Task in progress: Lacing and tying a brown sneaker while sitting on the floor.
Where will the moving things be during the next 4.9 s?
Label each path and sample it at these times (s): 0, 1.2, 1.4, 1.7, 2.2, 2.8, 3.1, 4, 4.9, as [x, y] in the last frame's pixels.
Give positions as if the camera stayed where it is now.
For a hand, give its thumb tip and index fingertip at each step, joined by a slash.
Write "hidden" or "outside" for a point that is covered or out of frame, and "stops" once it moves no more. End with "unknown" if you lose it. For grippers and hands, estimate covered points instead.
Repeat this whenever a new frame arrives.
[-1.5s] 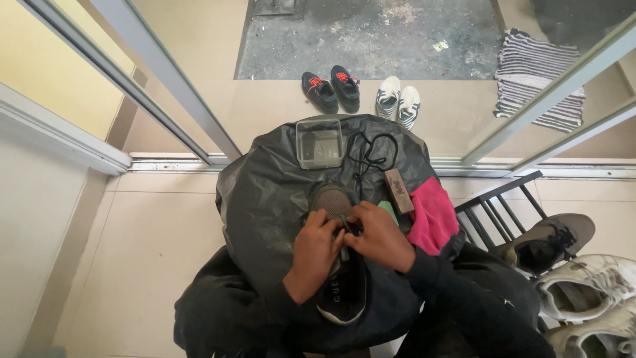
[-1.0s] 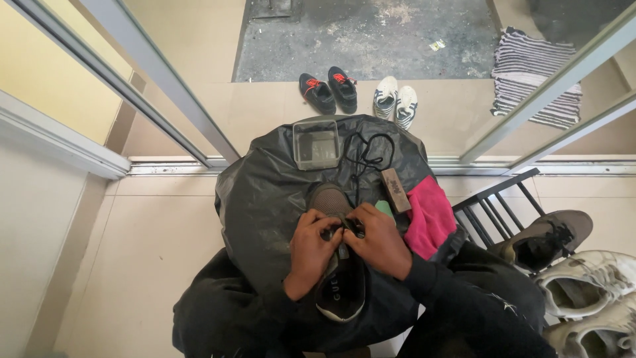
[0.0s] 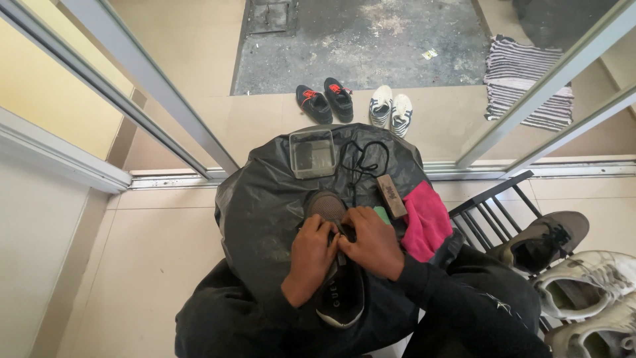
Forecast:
black shoelace: [359, 170] [361, 170] [359, 170] [360, 169] [362, 169] [362, 170] [323, 217] [355, 186] [347, 250]
left hand: [338, 236]/[332, 236] [337, 232]/[337, 231] [337, 233]/[337, 233] [332, 236]/[333, 235] [328, 224]/[328, 223] [314, 210]/[310, 210] [277, 196]/[271, 196] [347, 232]/[344, 197] [361, 247]/[358, 212]
right hand: [338, 238]/[345, 226] [339, 234]/[349, 230] [341, 232]/[349, 229] [347, 231]/[353, 232] [339, 233]/[338, 222] [351, 236]/[350, 226] [351, 234]/[351, 225] [346, 213]/[341, 221] [316, 328]/[311, 338]

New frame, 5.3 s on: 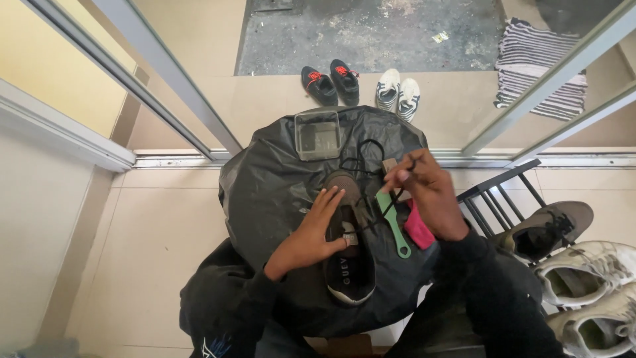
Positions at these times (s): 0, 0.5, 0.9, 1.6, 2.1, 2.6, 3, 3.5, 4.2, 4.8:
black shoelace: [378, 218] [365, 167] [362, 166] stops
left hand: [351, 243]/[344, 192] [347, 229]/[338, 203] [335, 222]/[333, 206] [334, 217]/[333, 202] [338, 218]/[333, 203] [336, 220]/[333, 203] [337, 226]/[331, 202] [338, 226]/[335, 203] [340, 224]/[334, 203] [333, 214]/[337, 205]
right hand: [398, 168]/[386, 180] [356, 197]/[347, 188] [345, 207]/[343, 205] [345, 214]/[351, 217] [342, 211]/[344, 213] [340, 213]/[347, 216] [339, 208]/[346, 212] [341, 211]/[346, 214] [344, 219]/[348, 216] [342, 210]/[346, 212]

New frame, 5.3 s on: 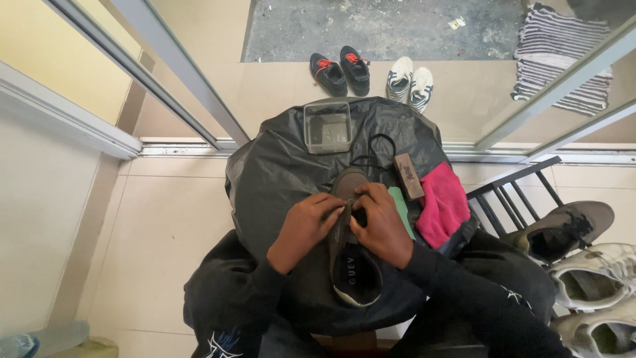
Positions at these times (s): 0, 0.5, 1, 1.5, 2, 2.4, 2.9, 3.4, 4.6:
black shoelace: [373, 160] [371, 160] [373, 160] [372, 160] [370, 161] [371, 160] [369, 162] [333, 198] [340, 202]
left hand: [340, 209]/[345, 204] [340, 209]/[345, 204] [342, 208]/[344, 202] [340, 208]/[344, 202] [343, 200]/[343, 201] [336, 190]/[340, 193] [347, 197]/[343, 199] [267, 160]/[270, 164] [337, 204]/[336, 199]
right hand: [351, 213]/[355, 211] [350, 207]/[355, 206] [349, 203]/[354, 203] [344, 206]/[348, 200] [347, 203]/[349, 203] [351, 213]/[352, 206] [344, 230]/[356, 236] [353, 238]/[362, 231] [363, 235]/[380, 230]

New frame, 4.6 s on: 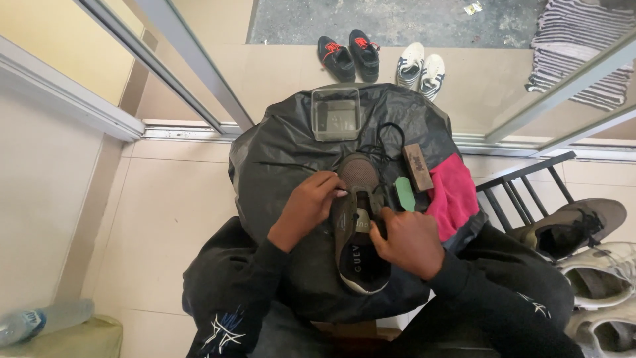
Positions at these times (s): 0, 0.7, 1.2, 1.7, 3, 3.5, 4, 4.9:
black shoelace: [346, 191] [344, 184] [356, 186] [352, 184] [362, 183] [370, 176] [373, 145] [345, 145]
left hand: [343, 194]/[342, 188] [333, 177]/[334, 182] [351, 190]/[346, 190] [336, 185]/[329, 190] [346, 189]/[352, 182] [361, 185]/[369, 174] [349, 170]/[347, 138] [352, 180]/[348, 181]
right hand: [369, 226]/[385, 221] [377, 225]/[391, 226] [366, 198]/[363, 198] [372, 204]/[356, 196] [383, 187]/[378, 179] [378, 178]/[372, 161] [404, 156]/[400, 122] [369, 197]/[349, 189]

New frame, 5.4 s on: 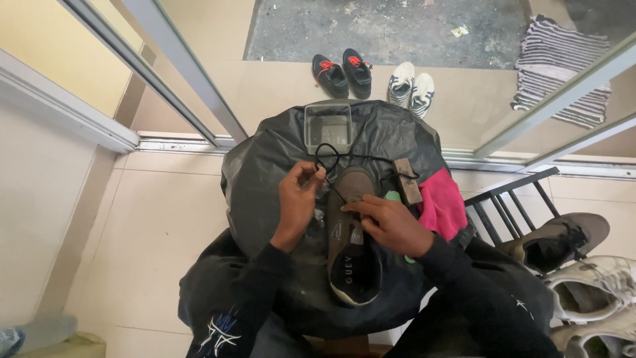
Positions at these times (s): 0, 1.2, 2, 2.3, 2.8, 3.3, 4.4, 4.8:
black shoelace: [336, 162] [349, 167] [362, 176] [363, 172] [365, 167] [367, 172] [408, 185] [432, 178]
left hand: [320, 170]/[321, 174] [347, 191]/[348, 184] [359, 169]/[360, 156] [362, 161]/[362, 144] [365, 151]/[366, 133] [369, 146]/[366, 125] [428, 81]/[406, 37] [474, 6]/outside
right hand: [362, 217]/[341, 206] [368, 194]/[361, 183] [366, 165]/[359, 151] [369, 160]/[364, 142] [377, 147]/[371, 134] [379, 147]/[374, 133] [439, 63]/[443, 41] outside

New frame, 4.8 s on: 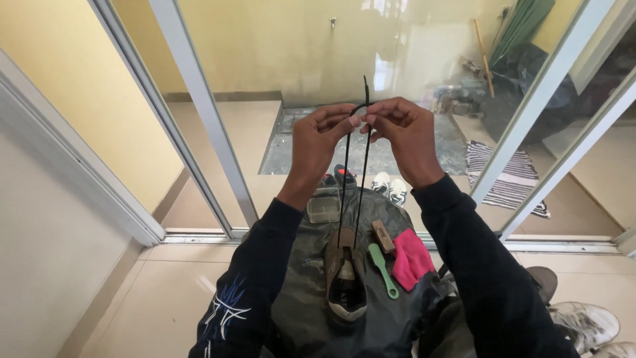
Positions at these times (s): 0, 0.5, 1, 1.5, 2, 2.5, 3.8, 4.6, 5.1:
black shoelace: [363, 177] [363, 177] [367, 174] [372, 177] [346, 240] [348, 245] [339, 212] [361, 175] [358, 177]
left hand: [358, 119]/[352, 105] [363, 99]/[357, 86] [367, 95]/[362, 89] [334, 102]/[333, 98] [334, 235]/[336, 230] [343, 250]/[350, 244] [334, 209]/[337, 208] [351, 115]/[348, 110] [358, 98]/[352, 90]
right hand: [367, 116]/[368, 109] [368, 101]/[372, 94] [374, 92]/[377, 92] [390, 97]/[389, 97] [362, 238]/[353, 237] [358, 247]/[358, 248] [354, 213]/[352, 207] [360, 109]/[363, 105] [359, 90]/[362, 87]

